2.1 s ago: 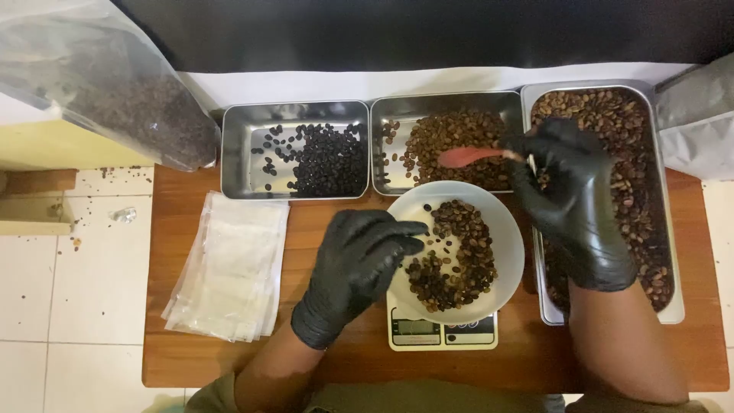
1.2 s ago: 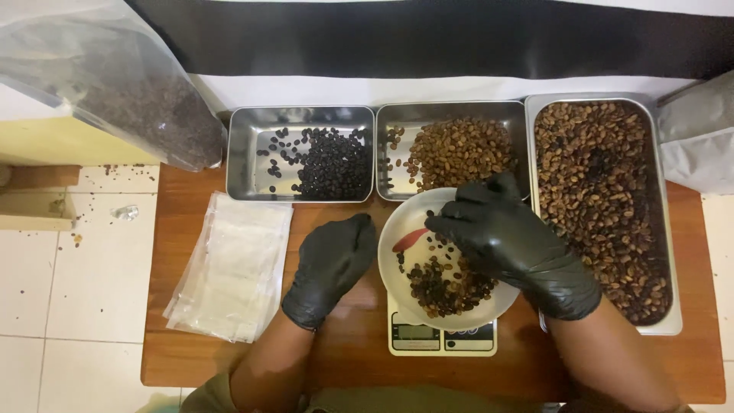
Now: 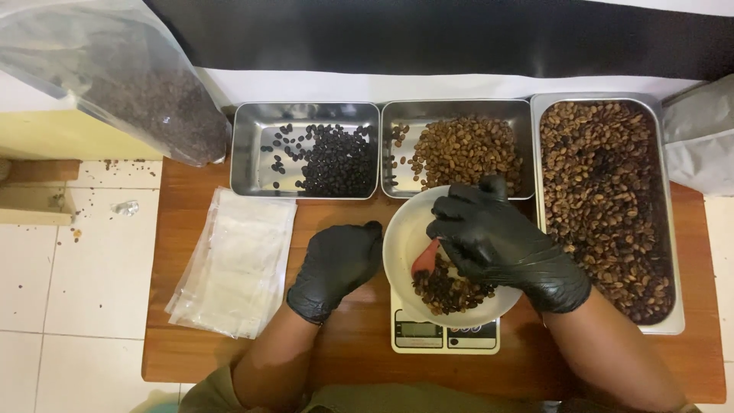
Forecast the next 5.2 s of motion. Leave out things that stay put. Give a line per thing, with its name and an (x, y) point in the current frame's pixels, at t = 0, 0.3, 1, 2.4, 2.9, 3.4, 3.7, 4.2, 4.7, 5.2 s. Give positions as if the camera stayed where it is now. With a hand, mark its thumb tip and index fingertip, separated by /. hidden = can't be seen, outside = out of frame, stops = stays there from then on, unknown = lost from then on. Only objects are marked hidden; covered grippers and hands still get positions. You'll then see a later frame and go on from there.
small red spoon: (429, 255) (431, 249) (437, 241) (484, 174) (467, 150) (406, 137) (455, 195) (445, 227) (448, 228) (437, 251)
right hand: (444, 244)/(439, 241) (453, 252)/(441, 232) (457, 232)/(448, 221) (514, 163)/(510, 162) (501, 149)/(496, 136) (459, 159)/(432, 139) (497, 190)/(486, 174) (477, 221)/(462, 202) (484, 227)/(462, 216) (463, 243)/(447, 227)

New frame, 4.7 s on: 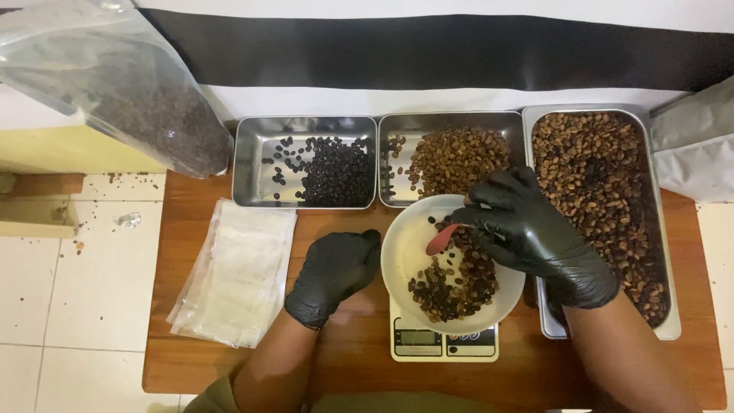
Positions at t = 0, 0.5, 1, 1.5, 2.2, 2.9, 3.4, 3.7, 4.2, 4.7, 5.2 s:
small red spoon: (444, 237) (434, 260) (438, 250) (441, 249) (503, 168) (470, 204) (467, 221) (457, 217) (464, 255) (443, 268) (435, 250)
left hand: (387, 250)/(378, 245) (385, 253)/(376, 252) (386, 254)/(378, 245) (384, 250)/(381, 240) (380, 246)/(363, 263) (380, 247)/(365, 263) (386, 255)/(377, 246) (386, 255)/(379, 246) (384, 255)/(380, 238) (387, 251)/(375, 250) (384, 251)/(378, 246)
right hand: (478, 235)/(457, 226) (460, 252)/(443, 236) (462, 260)/(443, 229) (458, 239)/(449, 229) (547, 157)/(534, 161) (505, 182)/(495, 184) (485, 257)/(477, 235) (480, 236)/(466, 220) (475, 267)/(460, 256) (459, 276)/(446, 270) (451, 257)/(439, 251)

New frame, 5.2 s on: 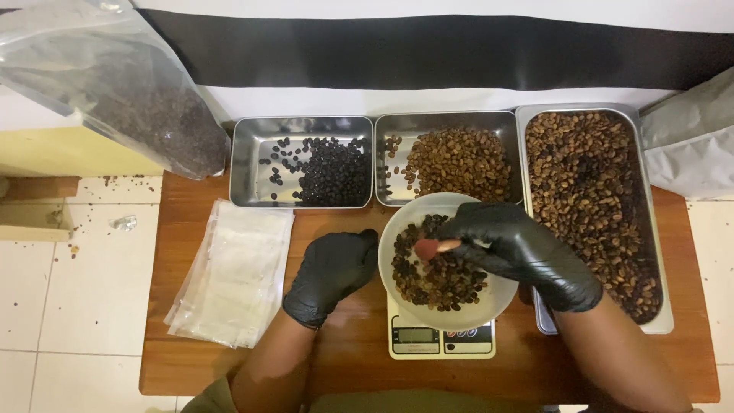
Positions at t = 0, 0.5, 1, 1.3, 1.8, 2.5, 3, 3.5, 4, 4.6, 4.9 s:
small red spoon: (431, 247) (441, 242) (454, 248) (458, 246) (453, 240) (457, 248) (452, 247) (441, 243) (445, 244) (442, 247) (438, 245)
left hand: (381, 249)/(375, 245) (380, 249)/(375, 241) (380, 249)/(374, 239) (380, 249)/(374, 243) (380, 249)/(380, 232) (381, 251)/(374, 243) (380, 251)/(376, 235) (383, 253)/(376, 240) (377, 249)/(362, 261) (379, 250)/(374, 240) (377, 248)/(372, 245)
right hand: (447, 253)/(435, 247) (450, 275)/(437, 268) (461, 239)/(460, 239) (470, 233)/(459, 225) (473, 244)/(463, 213) (470, 235)/(477, 226) (459, 224)/(463, 225) (450, 220)/(445, 203) (451, 214)/(456, 218) (453, 233)/(446, 214) (448, 238)/(447, 220)

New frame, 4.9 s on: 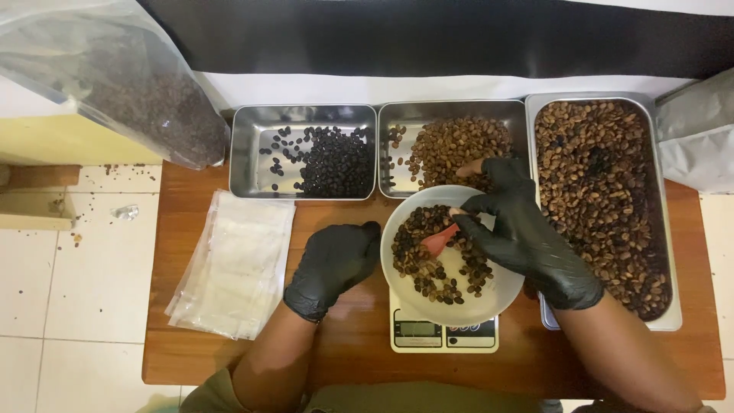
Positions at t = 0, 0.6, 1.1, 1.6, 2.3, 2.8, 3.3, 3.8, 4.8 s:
small red spoon: (442, 239) (440, 238) (444, 236) (442, 247) (437, 257) (436, 261) (434, 265) (455, 229) (451, 232)
left hand: (379, 241)/(375, 238) (380, 242)/(375, 238) (383, 247)/(375, 232) (383, 247)/(382, 229) (381, 240)/(373, 235) (384, 243)/(377, 232) (384, 246)/(379, 233) (384, 244)/(380, 234) (380, 242)/(365, 253)
right hand: (453, 231)/(452, 212) (459, 223)/(446, 209) (462, 237)/(446, 188) (455, 246)/(446, 224) (468, 260)/(449, 241) (458, 262)/(444, 253) (454, 265)/(439, 248) (479, 225)/(476, 218) (487, 213)/(479, 218)

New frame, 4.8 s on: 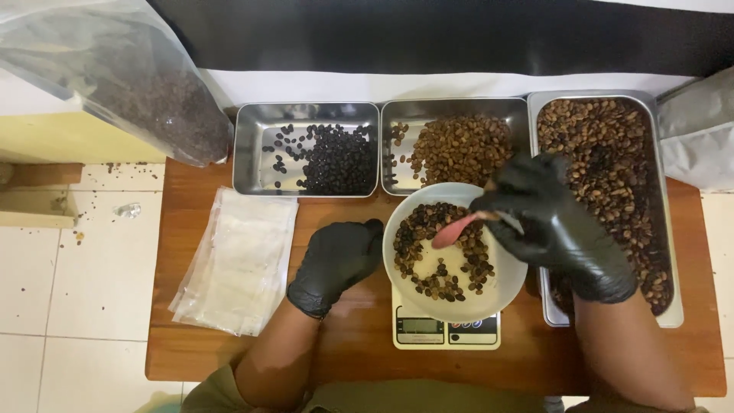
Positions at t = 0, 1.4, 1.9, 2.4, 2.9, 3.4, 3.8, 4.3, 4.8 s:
small red spoon: (455, 228) (449, 267) (449, 272) (455, 285) (462, 288) (464, 290) (465, 289) (463, 290) (465, 252)
left hand: (384, 239)/(368, 250) (384, 241)/(380, 235) (384, 238)/(380, 230) (383, 239)/(379, 233) (383, 241)/(380, 231) (387, 240)/(385, 227) (386, 240)/(383, 227) (383, 243)/(369, 250) (390, 240)/(382, 238)
right hand: (491, 210)/(483, 215) (460, 274)/(461, 252) (459, 275)/(444, 252) (467, 279)/(454, 262) (474, 274)/(457, 264) (474, 278)/(459, 263) (468, 281)/(458, 245) (474, 267)/(477, 272) (484, 244)/(482, 234)

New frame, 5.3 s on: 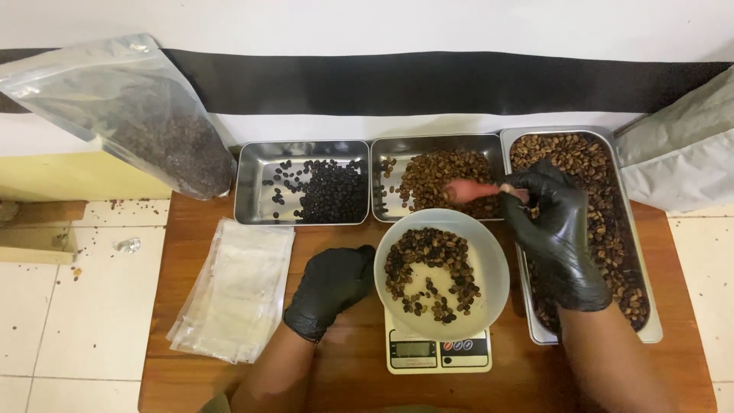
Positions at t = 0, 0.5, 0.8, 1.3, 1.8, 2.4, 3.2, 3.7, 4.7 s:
small red spoon: (475, 190) (438, 240) (439, 230) (436, 232) (433, 242) (440, 237) (434, 158) (420, 217) (424, 262)
left hand: (384, 274)/(379, 256) (382, 266)/(373, 267) (381, 267)/(374, 264) (382, 269)/(373, 260) (380, 267)/(373, 260) (381, 271)/(373, 263) (371, 263)/(360, 273) (373, 263)/(357, 277) (377, 263)/(373, 258)
right hand: (506, 184)/(501, 183) (461, 231)/(457, 224) (466, 211)/(479, 210) (465, 234)/(462, 221) (452, 236)/(451, 228) (460, 222)/(458, 217) (468, 145)/(459, 151) (453, 200)/(441, 200) (439, 249)/(428, 244)

